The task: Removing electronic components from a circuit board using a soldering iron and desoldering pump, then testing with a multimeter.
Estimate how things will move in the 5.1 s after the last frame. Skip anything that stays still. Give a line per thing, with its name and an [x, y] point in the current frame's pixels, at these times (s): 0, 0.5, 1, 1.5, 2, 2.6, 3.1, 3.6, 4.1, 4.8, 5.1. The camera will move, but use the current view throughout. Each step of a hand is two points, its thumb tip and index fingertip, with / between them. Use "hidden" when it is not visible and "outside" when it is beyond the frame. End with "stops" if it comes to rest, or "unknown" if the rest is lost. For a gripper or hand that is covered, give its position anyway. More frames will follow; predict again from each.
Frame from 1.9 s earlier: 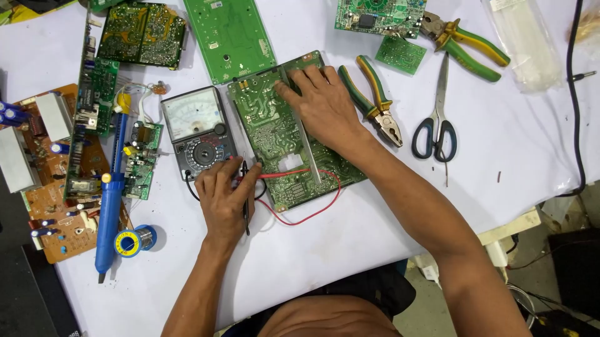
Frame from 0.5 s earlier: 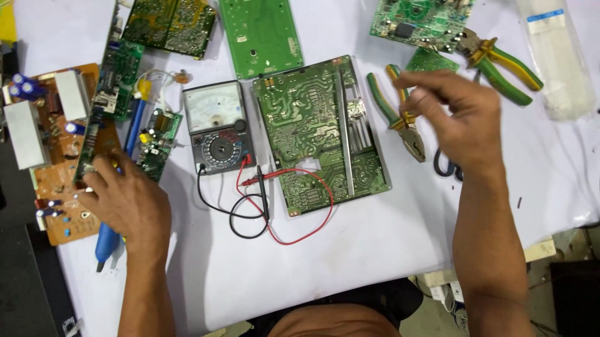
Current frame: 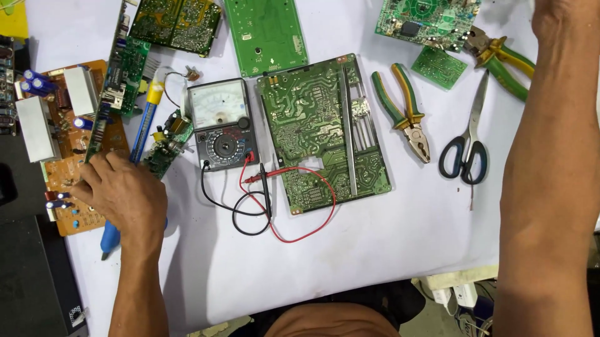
blue and yellow desoldering pump: [131, 167] [93, 173] [307, 215] [276, 185] [139, 108] [119, 120] [306, 205] [278, 176] [139, 106] [251, 119] [288, 208]
orange soldering iron: hidden hidden [391, 158] [443, 121] [350, 160] [372, 151] [347, 164] [420, 124] [363, 155] [478, 116] [339, 169]
left hand: [129, 167]/[123, 166] [114, 161]/[62, 143] [296, 208]/[324, 178] [283, 194]/[287, 174] [171, 123]/[192, 88] [189, 130]/[185, 94] [320, 208]/[328, 193] [280, 197]/[292, 169] [167, 121]/[194, 88] [284, 158]/[267, 129] [309, 213]/[315, 197]

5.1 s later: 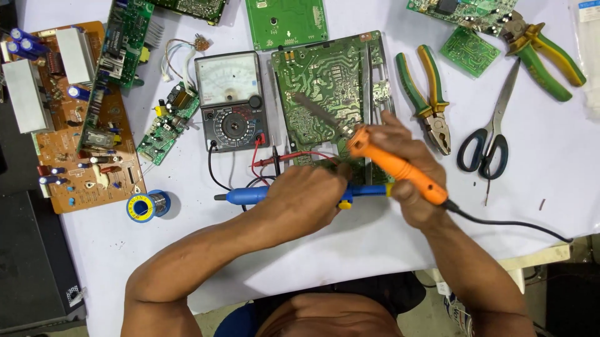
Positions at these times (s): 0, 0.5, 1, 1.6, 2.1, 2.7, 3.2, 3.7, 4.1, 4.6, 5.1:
blue and yellow desoldering pump: [314, 195] [316, 101] [246, 57] [339, 178] [326, 195] [187, 90] [200, 79] [336, 191] [274, 207] [268, 88] [193, 69]
orange soldering iron: [380, 157] [424, 140] [398, 150] [522, 112] [419, 145] [380, 158] [382, 157] [423, 144] [352, 186] [383, 150] [368, 154]
left hand: [330, 200]/[337, 184] [318, 152]/[306, 131] [269, 72]/[277, 48] [328, 190]/[334, 164] [318, 207]/[325, 195] [208, 115]/[226, 80] [236, 103]/[245, 81] [325, 201]/[332, 185] [335, 208]/[339, 205] [283, 144]/[274, 128] [204, 88]/[224, 60]
right hand: [404, 183]/[381, 142] [420, 131]/[421, 120] [387, 144]/[389, 130] [554, 149]/[540, 97] [416, 166]/[416, 130] [367, 155]/[367, 144] [370, 153]/[369, 142] [450, 165]/[428, 131] [360, 205]/[342, 166] [383, 141]/[376, 129] [360, 150]/[357, 137]

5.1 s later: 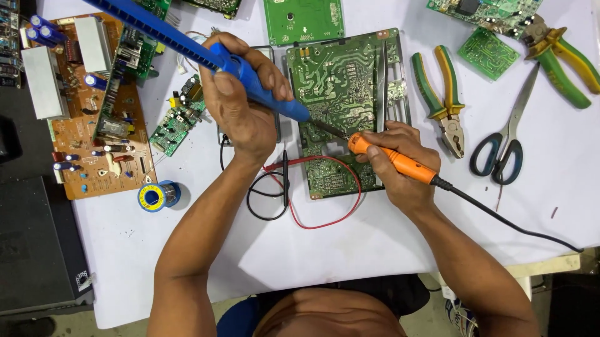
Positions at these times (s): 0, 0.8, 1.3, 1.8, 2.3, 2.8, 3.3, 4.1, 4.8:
blue and yellow desoldering pump: [211, 60] [324, 209] [229, 70] [213, 56] [342, 163] [336, 187] [214, 51] [343, 196] [220, 49]
orange soldering iron: [380, 153] [385, 180] [382, 155] [373, 155] [567, 100] [448, 137] [381, 151] [449, 141] [384, 149]
left hand: [222, 80]/[242, 53] [351, 214]/[354, 192] [266, 103]/[269, 75] [225, 74]/[242, 51] [335, 182]/[326, 156] [332, 201]/[341, 186] [216, 68]/[240, 40] [336, 212]/[340, 186] [237, 68]/[254, 42]
right hand: [371, 148]/[368, 136] [414, 206]/[384, 157] [371, 152]/[372, 135] [359, 156]/[362, 141] [583, 148]/[567, 81] [446, 156]/[444, 115] [365, 153]/[368, 135] [474, 178]/[460, 124] [371, 148]/[374, 131]

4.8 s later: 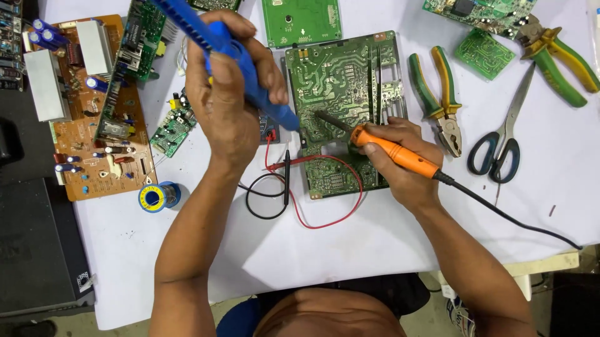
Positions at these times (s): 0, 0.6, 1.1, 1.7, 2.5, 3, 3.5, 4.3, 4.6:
blue and yellow desoldering pump: [220, 47] [227, 53] [333, 194] [312, 83] [215, 52] [340, 149] [332, 192] [224, 69] [177, 103]
orange soldering iron: [382, 147] [385, 148] [407, 156] [434, 127] [373, 151] [533, 104] [423, 160] [389, 156] [500, 125]
left hand: [238, 65]/[254, 41] [245, 72]/[254, 45] [343, 201]/[349, 187] [320, 143]/[316, 107] [227, 70]/[241, 40] [327, 172]/[321, 143] [332, 209]/[337, 189] [258, 95]/[266, 69] [254, 124]/[235, 88]
right hand: [370, 146]/[373, 129] [376, 146]/[380, 129] [420, 184]/[408, 139] [429, 122]/[435, 102] [357, 148]/[360, 136] [555, 151]/[542, 89] [430, 185]/[432, 139] [378, 152]/[377, 138] [500, 136]/[505, 105]

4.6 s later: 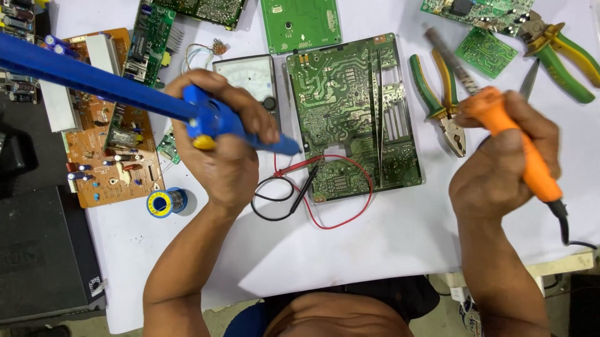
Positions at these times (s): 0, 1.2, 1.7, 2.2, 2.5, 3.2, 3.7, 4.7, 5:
blue and yellow desoldering pump: [178, 110] [237, 59] [250, 43] [233, 47] [352, 190] [323, 77] [283, 49] [323, 157] [289, 45]
orange soldering iron: [500, 124] [401, 147] [402, 151] [446, 139] [492, 125] [413, 144] [406, 147] [492, 130] [405, 152]
left hand: [253, 129]/[234, 94] [278, 59]/[264, 46] [263, 50]/[273, 32] [250, 67]/[261, 38] [341, 205]/[346, 176] [330, 126]/[313, 105] [292, 52]/[298, 33] [326, 173]/[330, 161] [279, 11]/outside
right hand: [500, 135]/[505, 104] [390, 141]/[391, 129] [388, 147]/[390, 134] [441, 139]/[439, 122] [525, 153]/[498, 109] [407, 138]/[407, 128] [396, 142]/[397, 130] [477, 134]/[487, 111] [391, 141]/[394, 135]

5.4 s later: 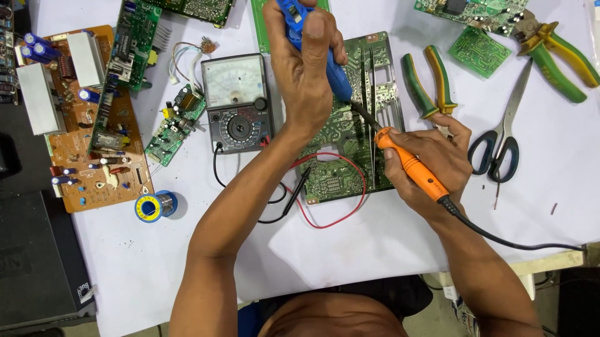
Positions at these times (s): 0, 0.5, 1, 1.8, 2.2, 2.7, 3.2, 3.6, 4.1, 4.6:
blue and yellow desoldering pump: [305, 33] [275, 61] [347, 193] [292, 35] [280, 35] [332, 199] [352, 86] [295, 27] [267, 36] [332, 200]
orange soldering iron: [401, 154] [564, 130] [436, 146] [408, 141] [419, 138] [416, 156] [432, 129] [413, 134] [522, 121] [411, 147]
left hand: [317, 25]/outside [339, 90]/[304, 65] [358, 198]/[367, 180] [283, 29]/[296, 10] [281, 34]/[285, 9] [347, 207]/[353, 192] [331, 144]/[327, 117] [273, 12]/outside [295, 63]/[287, 16] [359, 213]/[361, 197]
right hand: [389, 144]/[395, 142] [566, 161]/[578, 117] [451, 170]/[443, 122] [395, 134]/[398, 123] [404, 135]/[410, 122] [432, 187]/[417, 141] [421, 124]/[422, 115] [398, 129]/[399, 121] [513, 127]/[523, 99] [414, 171]/[403, 126]

